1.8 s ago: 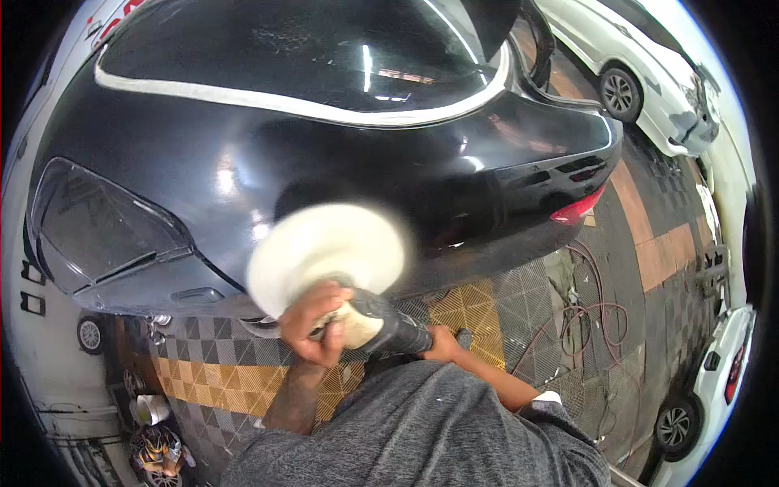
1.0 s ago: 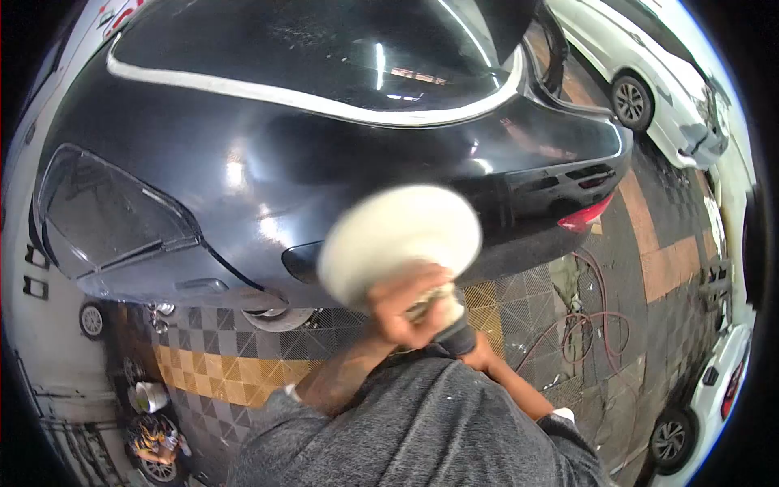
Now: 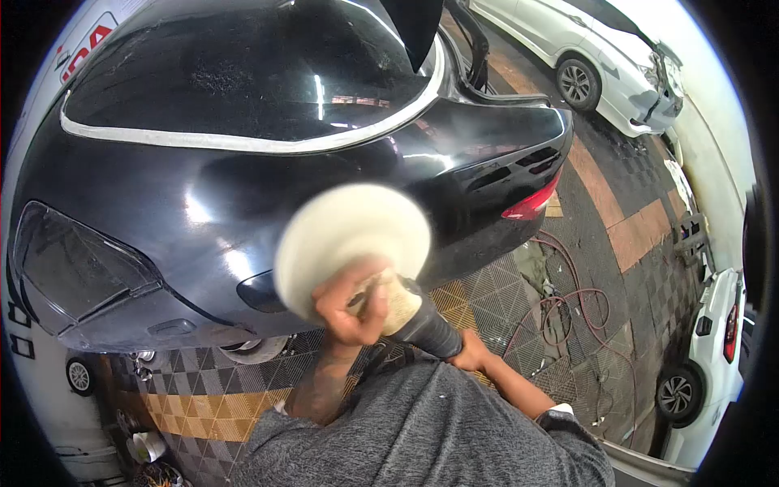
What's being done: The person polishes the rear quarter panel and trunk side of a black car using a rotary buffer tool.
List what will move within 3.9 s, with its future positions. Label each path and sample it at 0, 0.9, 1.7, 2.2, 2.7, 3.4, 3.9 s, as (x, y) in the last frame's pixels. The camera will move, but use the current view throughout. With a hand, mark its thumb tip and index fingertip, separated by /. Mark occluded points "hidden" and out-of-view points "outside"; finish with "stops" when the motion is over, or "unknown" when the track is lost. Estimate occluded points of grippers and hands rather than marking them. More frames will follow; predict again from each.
rotary buffer with white pad: (380, 280) (396, 275) (412, 269) (493, 228) (367, 279) (472, 220) (377, 284)
left hand: (377, 285)/(381, 259) (404, 271)/(407, 246) (422, 262)/(421, 236) (549, 231)/(554, 203) (337, 283)/(334, 256) (513, 203)/(508, 176) (347, 285)/(346, 258)
right hand: (444, 360)/(445, 345) (454, 363)/(454, 346) (472, 349)/(469, 326) (493, 338)/(492, 324) (473, 337)/(466, 314) (513, 338)/(511, 322) (471, 345)/(463, 319)

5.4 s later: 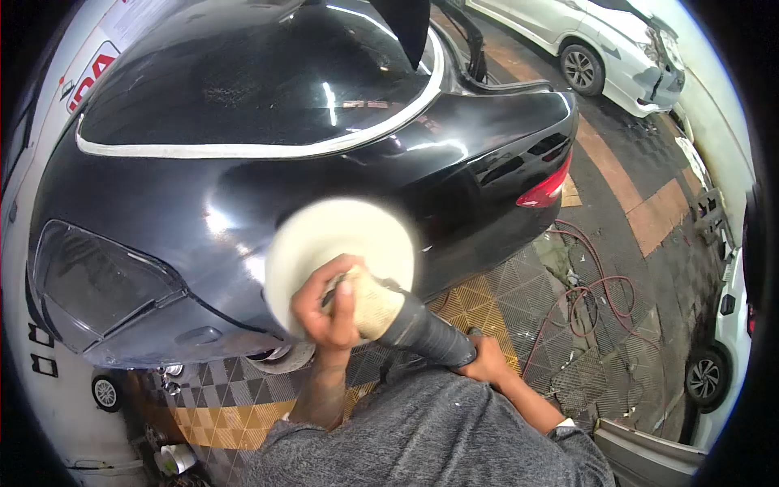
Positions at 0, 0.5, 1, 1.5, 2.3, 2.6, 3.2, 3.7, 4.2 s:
rotary buffer with white pad: (369, 292) (421, 258) (348, 301) (455, 242) (363, 283) (385, 274) (480, 229) (363, 280) (397, 272)
left hand: (343, 288)/(348, 260) (448, 237)/(453, 224) (318, 298)/(329, 271) (492, 212)/(493, 199) (347, 268)/(352, 247) (381, 256)/(384, 235) (529, 195)/(524, 187) (348, 269)/(356, 247) (388, 258)/(395, 234)
right hand: (454, 365)/(460, 348) (446, 363)/(456, 348) (430, 372)/(436, 354) (476, 355)/(483, 343) (428, 367)/(437, 353) (445, 364)/(454, 350) (484, 349)/(491, 334) (428, 365)/(437, 351) (459, 361)/(465, 345)

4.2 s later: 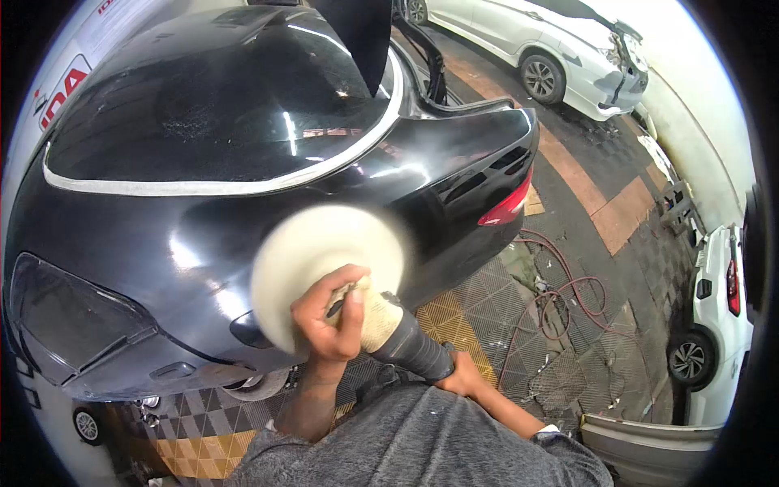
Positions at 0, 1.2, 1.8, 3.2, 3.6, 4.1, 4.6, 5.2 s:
rotary buffer with white pad: (363, 302) (330, 325) (444, 260) (329, 325) (382, 303) (443, 266) (353, 310) (453, 255)
left hand: (352, 295)/(357, 270) (307, 330)/(312, 304) (480, 230)/(480, 219) (304, 327)/(311, 304) (363, 300)/(366, 281) (468, 235)/(468, 225) (308, 315)/(310, 300) (485, 226)/(484, 218)
right hand: (432, 381)/(437, 365) (410, 387)/(416, 372) (465, 361)/(469, 349) (407, 394)/(414, 372) (461, 385)/(468, 371) (466, 332)/(479, 311) (440, 385)/(462, 358) (478, 328)/(492, 306)

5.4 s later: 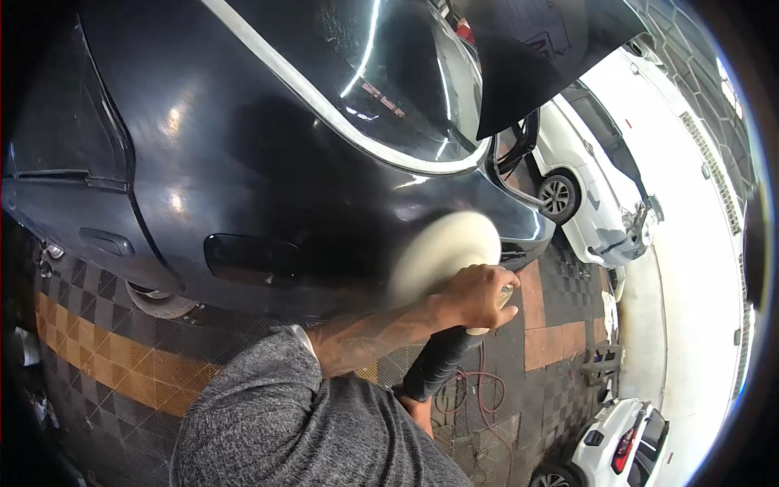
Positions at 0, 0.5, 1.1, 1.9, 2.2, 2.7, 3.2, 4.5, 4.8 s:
rotary buffer with white pad: (453, 297) (345, 292) (439, 289) (464, 286) (484, 285) (396, 298) (357, 305) (359, 292) (427, 287)
left hand: (511, 303)/(514, 286) (354, 288)/(368, 266) (490, 283)/(497, 270) (519, 280)/(521, 268) (546, 285)/(547, 275) (454, 293)/(458, 281) (392, 302)/(403, 284) (384, 290)/(398, 269) (480, 285)/(485, 272)
right hand: (400, 383)/(412, 371) (361, 388)/(370, 378) (422, 380)/(425, 372) (445, 375)/(446, 366) (443, 376)/(448, 369) (380, 388)/(383, 379) (371, 397)/(376, 387) (379, 385)/(387, 371) (406, 384)/(413, 374)

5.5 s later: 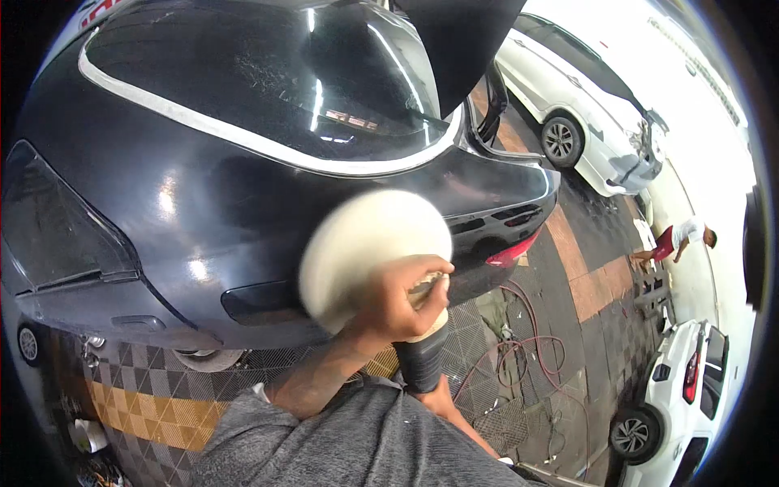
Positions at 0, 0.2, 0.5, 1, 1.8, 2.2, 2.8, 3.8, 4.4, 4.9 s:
rotary buffer with white pad: (399, 290) (375, 300) (349, 308) (322, 325) (466, 282) (426, 284) (332, 311) (478, 281) (516, 260) (525, 258)
left hand: (441, 284)/(448, 270) (408, 299)/(418, 283) (363, 312)/(373, 293) (311, 325)/(325, 304) (525, 265)/(524, 255) (476, 268)/(479, 257) (332, 311)/(344, 288) (526, 264)/(521, 247) (558, 240)/(553, 228) (568, 236)/(565, 228)
right hand: (407, 389)/(412, 377) (387, 398)/(395, 380) (369, 404)/(379, 389) (378, 406)/(388, 392) (446, 383)/(451, 373) (425, 384)/(430, 374) (377, 395)/(385, 381) (494, 356)/(492, 346) (517, 345)/(513, 339) (519, 346)/(516, 340)

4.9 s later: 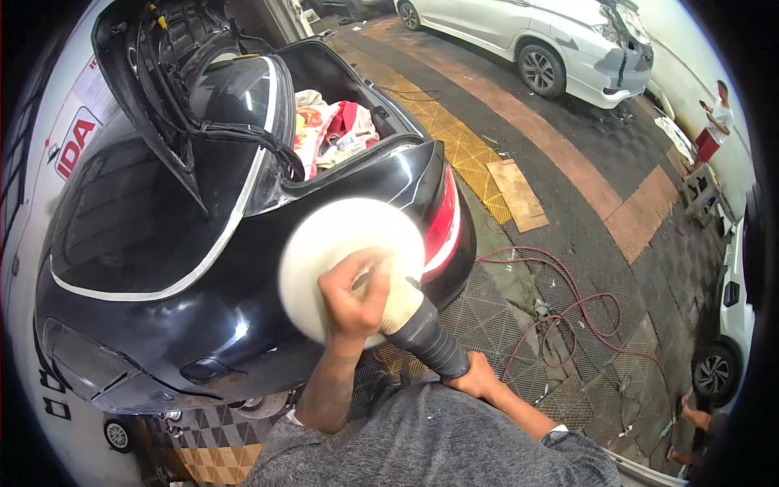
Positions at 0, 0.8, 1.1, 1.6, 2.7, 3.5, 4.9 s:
rotary buffer with white pad: (383, 292) (275, 350) (248, 369) (314, 323) (263, 369) (288, 351) (319, 353)
left hand: (377, 268)/(384, 251) (234, 351)/(240, 329) (207, 374)/(209, 354) (280, 320)/(288, 303) (218, 377)/(220, 359) (254, 350)/(260, 337) (297, 352)/(304, 328)
right hand: (444, 381)/(454, 369) (363, 410)/(373, 397) (341, 417)/(349, 403) (383, 406)/(395, 395) (351, 421)/(363, 407) (358, 416)/(374, 405) (394, 409)/(404, 396)

